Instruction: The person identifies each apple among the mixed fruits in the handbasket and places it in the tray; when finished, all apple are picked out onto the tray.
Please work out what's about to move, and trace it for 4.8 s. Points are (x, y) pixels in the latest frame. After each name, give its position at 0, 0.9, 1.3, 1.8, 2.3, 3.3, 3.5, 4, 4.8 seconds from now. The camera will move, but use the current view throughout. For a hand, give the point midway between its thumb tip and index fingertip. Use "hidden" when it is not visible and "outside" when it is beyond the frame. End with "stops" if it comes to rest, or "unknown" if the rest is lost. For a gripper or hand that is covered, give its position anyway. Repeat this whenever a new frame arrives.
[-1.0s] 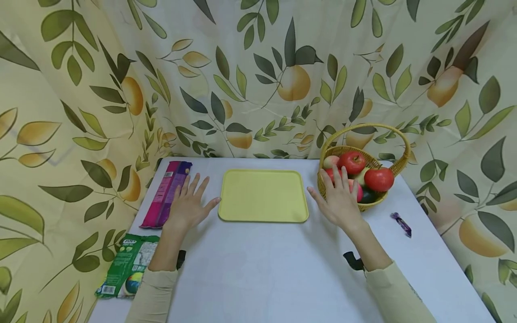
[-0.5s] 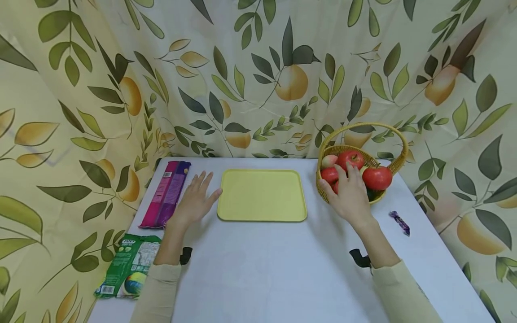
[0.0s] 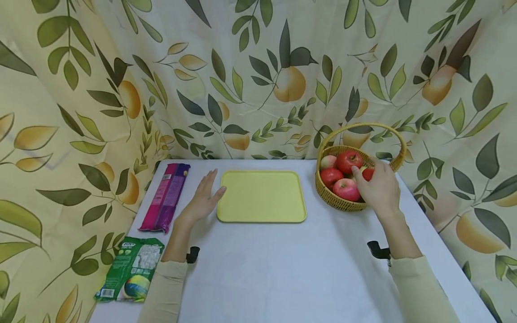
red apple: (371, 175) (371, 175) (375, 178) (372, 178) (367, 177) (370, 170) (365, 166) (342, 159) (308, 158)
left hand: (230, 178) (221, 174) (223, 179) (224, 187) (225, 190) stops
right hand: (372, 163) (399, 165) (397, 167) (391, 170) (386, 170) (396, 160) (389, 156) (366, 150) (330, 148)

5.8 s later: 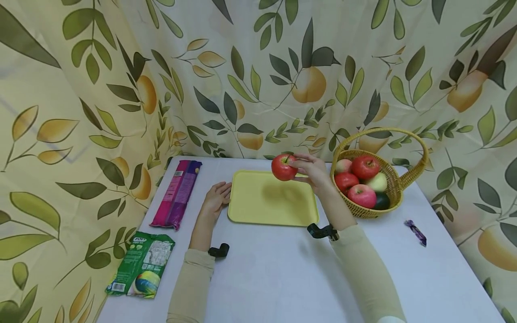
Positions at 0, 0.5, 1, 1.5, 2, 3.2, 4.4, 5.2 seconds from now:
red apple: (284, 167) (270, 167) (257, 171) (250, 175) stops
right hand: (301, 159) (285, 159) (271, 162) (264, 167) (262, 169) (301, 152) (362, 168) (381, 183)

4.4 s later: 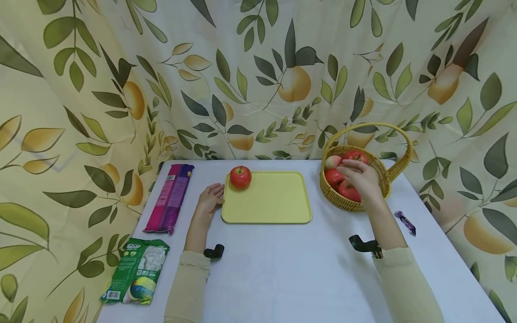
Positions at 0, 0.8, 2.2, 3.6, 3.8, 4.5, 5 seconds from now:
pink apple: (350, 191) (352, 190) (352, 186) (324, 173) (317, 172) (297, 170) (287, 171)
right hand: (349, 164) (369, 177) (367, 176) (341, 161) (333, 161) (312, 160) (300, 162)

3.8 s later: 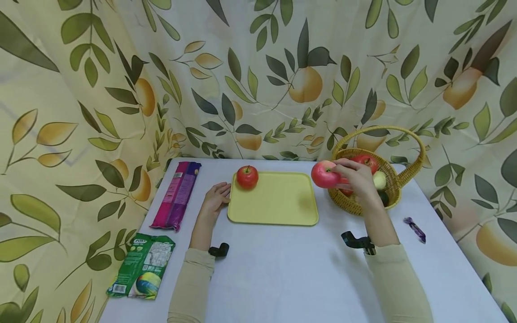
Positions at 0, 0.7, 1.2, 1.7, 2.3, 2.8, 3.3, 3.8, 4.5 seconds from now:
pink apple: (326, 174) (306, 172) (295, 172) (286, 175) (279, 177) stops
right hand: (342, 164) (321, 162) (309, 163) (299, 165) (292, 169) (290, 170) (291, 172) (299, 166) (326, 155)

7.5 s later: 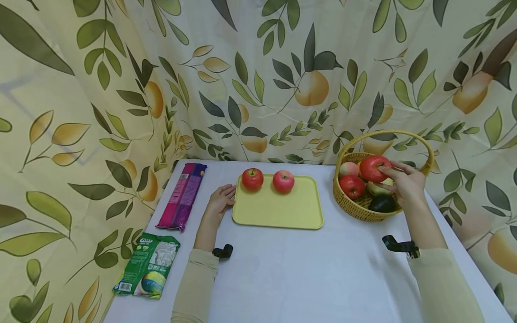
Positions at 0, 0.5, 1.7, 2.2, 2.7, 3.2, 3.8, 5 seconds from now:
red apple: (375, 169) (368, 168) (314, 170) (292, 177) (274, 184) (261, 192) (255, 201) (252, 207)
right hand: (391, 163) (384, 162) (331, 165) (309, 171) (289, 177) (276, 185) (268, 194) (276, 188)

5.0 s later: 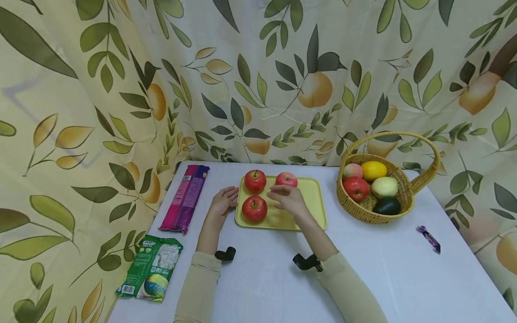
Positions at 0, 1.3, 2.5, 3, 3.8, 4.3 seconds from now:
red apple: (356, 188) (356, 188) (355, 189) (356, 190) (363, 187) (360, 179)
right hand: (279, 190) (367, 168) (368, 181) (370, 182) (379, 179) (378, 172)

